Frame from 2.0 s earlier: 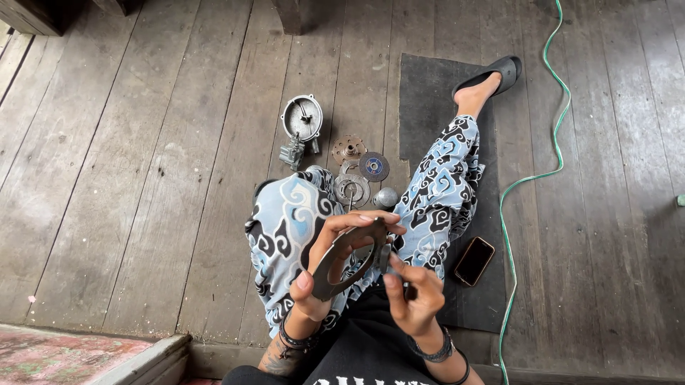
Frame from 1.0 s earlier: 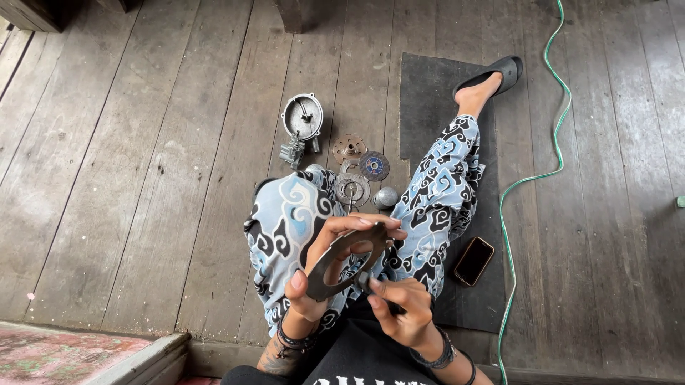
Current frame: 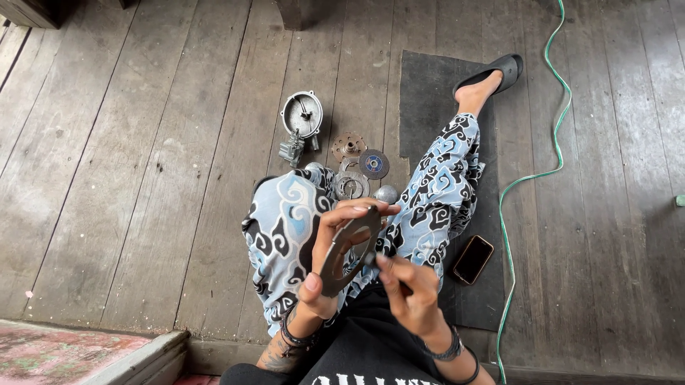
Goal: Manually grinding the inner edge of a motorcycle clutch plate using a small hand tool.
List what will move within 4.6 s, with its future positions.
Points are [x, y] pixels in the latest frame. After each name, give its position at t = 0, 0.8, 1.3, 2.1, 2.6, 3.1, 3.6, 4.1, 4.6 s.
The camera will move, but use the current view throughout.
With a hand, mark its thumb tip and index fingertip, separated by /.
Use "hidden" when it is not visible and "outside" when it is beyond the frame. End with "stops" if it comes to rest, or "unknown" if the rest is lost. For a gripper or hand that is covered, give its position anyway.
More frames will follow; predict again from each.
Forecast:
dark metal clutch plate ring: [350, 252] [349, 255] [352, 257] [360, 262] [366, 261] [369, 261] [363, 262] [365, 261] [361, 257]
small dark grinding tool: [375, 261] [380, 259] [386, 246] [390, 244] [401, 240] [397, 250] [360, 289] [392, 255] [364, 283]
left hand: [321, 273]/[368, 211] [316, 276]/[369, 218] [324, 282]/[376, 226] [337, 292]/[388, 228] [342, 299]/[393, 233] [351, 297]/[395, 231] [345, 294]/[389, 229] [352, 293]/[392, 225] [330, 285]/[387, 226]
right hand: [378, 270]/[375, 263] [381, 272]/[382, 262] [387, 259]/[389, 244] [392, 260]/[396, 246] [400, 255]/[405, 243] [401, 259]/[406, 250] [367, 289]/[366, 286] [398, 265]/[401, 257] [374, 283]/[369, 281]

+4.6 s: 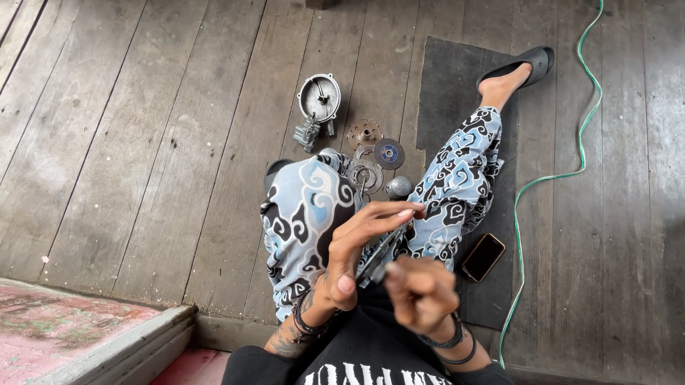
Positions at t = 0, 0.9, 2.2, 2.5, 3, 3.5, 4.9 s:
dark metal clutch plate ring: [384, 249] [361, 238] [370, 244] [372, 246] [384, 250] [386, 239] [374, 232]
small dark grinding tool: [380, 274] [357, 286] [413, 241] [391, 267] [444, 249] [402, 309] [414, 242]
left hand: [352, 277]/[413, 218] [335, 257]/[382, 200] [343, 268]/[398, 218] [342, 267]/[396, 220] [346, 255]/[404, 223] [376, 276]/[403, 175] [344, 234]/[397, 178]
right hand: [390, 274]/[386, 273] [368, 294]/[362, 288] [420, 253]/[423, 244] [399, 277]/[401, 268] [431, 277]/[412, 253] [370, 292]/[384, 275] [419, 251]/[430, 253]

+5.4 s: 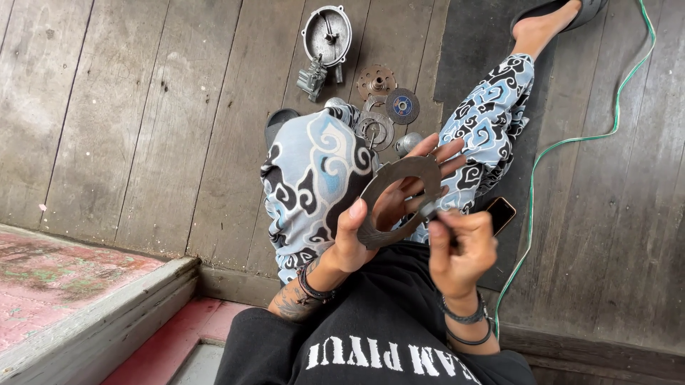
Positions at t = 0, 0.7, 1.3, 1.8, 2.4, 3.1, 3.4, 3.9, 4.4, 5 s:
dark metal clutch plate ring: [400, 202] [421, 222] [426, 226] [421, 229] [422, 229] [417, 228] [415, 229] [416, 225] stops
small dark grinding tool: [430, 213] [451, 210] [465, 208] [436, 234] [460, 212] [453, 210] [418, 244] [440, 220] [467, 212] [438, 227]
left hand: [368, 207]/[437, 138] [414, 264]/[465, 181] [423, 269]/[466, 196] [421, 267]/[459, 200] [423, 271]/[462, 200] [399, 287]/[461, 191] [380, 284]/[461, 189] [379, 274]/[458, 182] [397, 272]/[464, 191] [389, 265]/[462, 187]
right hand: [433, 222]/[446, 219] [453, 225]/[466, 223] [466, 224]/[475, 222] [437, 241]/[448, 242] [461, 226]/[471, 226] [461, 229]/[467, 222] [416, 247]/[428, 240] [445, 228]/[451, 223] [470, 227]/[482, 228] [438, 236]/[450, 237]

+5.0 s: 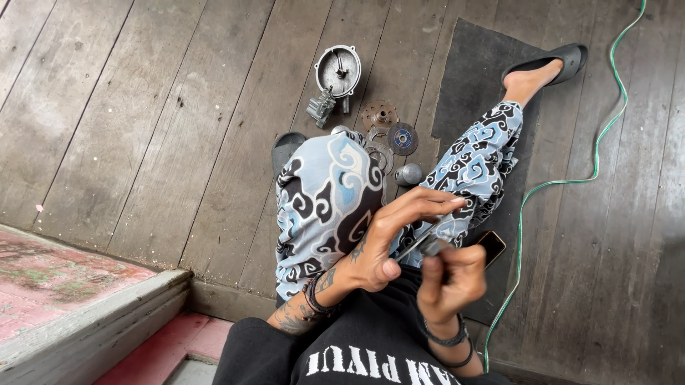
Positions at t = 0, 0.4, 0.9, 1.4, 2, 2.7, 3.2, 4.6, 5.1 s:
dark metal clutch plate ring: [422, 237] [426, 236] [421, 236] [418, 236] [423, 231] [417, 222] [413, 221] [420, 233] [416, 210]
small dark grinding tool: [432, 246] [449, 242] [411, 268] [401, 274] [449, 227] [403, 260] [411, 256] [448, 233] [402, 260]
left hand: [395, 269]/[458, 206] [395, 270]/[459, 208] [392, 265]/[458, 206] [392, 264]/[457, 207] [396, 275]/[454, 200] [390, 248]/[445, 189] [392, 236]/[439, 191] [406, 266]/[453, 208] [369, 229]/[426, 177]
right hand: [433, 254]/[443, 256] [451, 252]/[462, 253] [417, 273]/[427, 272] [405, 279]/[417, 278] [453, 241]/[460, 238] [405, 269]/[416, 268] [414, 266]/[423, 264] [451, 246]/[459, 245] [409, 266]/[415, 259]

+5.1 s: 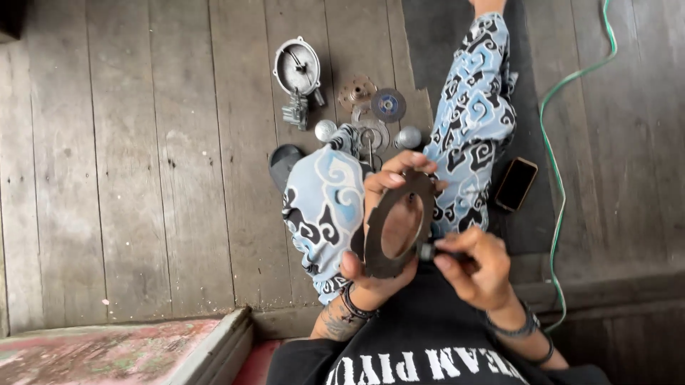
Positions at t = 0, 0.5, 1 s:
dark metal clutch plate ring: [398, 224] [409, 233] [419, 250]
small dark grinding tool: [430, 252] [423, 284] [430, 295]
left hand: [351, 259]/[403, 182] [404, 280]/[397, 204] [425, 304]/[422, 228]
right hand: [439, 258]/[444, 248] [429, 282]/[440, 277] [438, 296]/[447, 284]

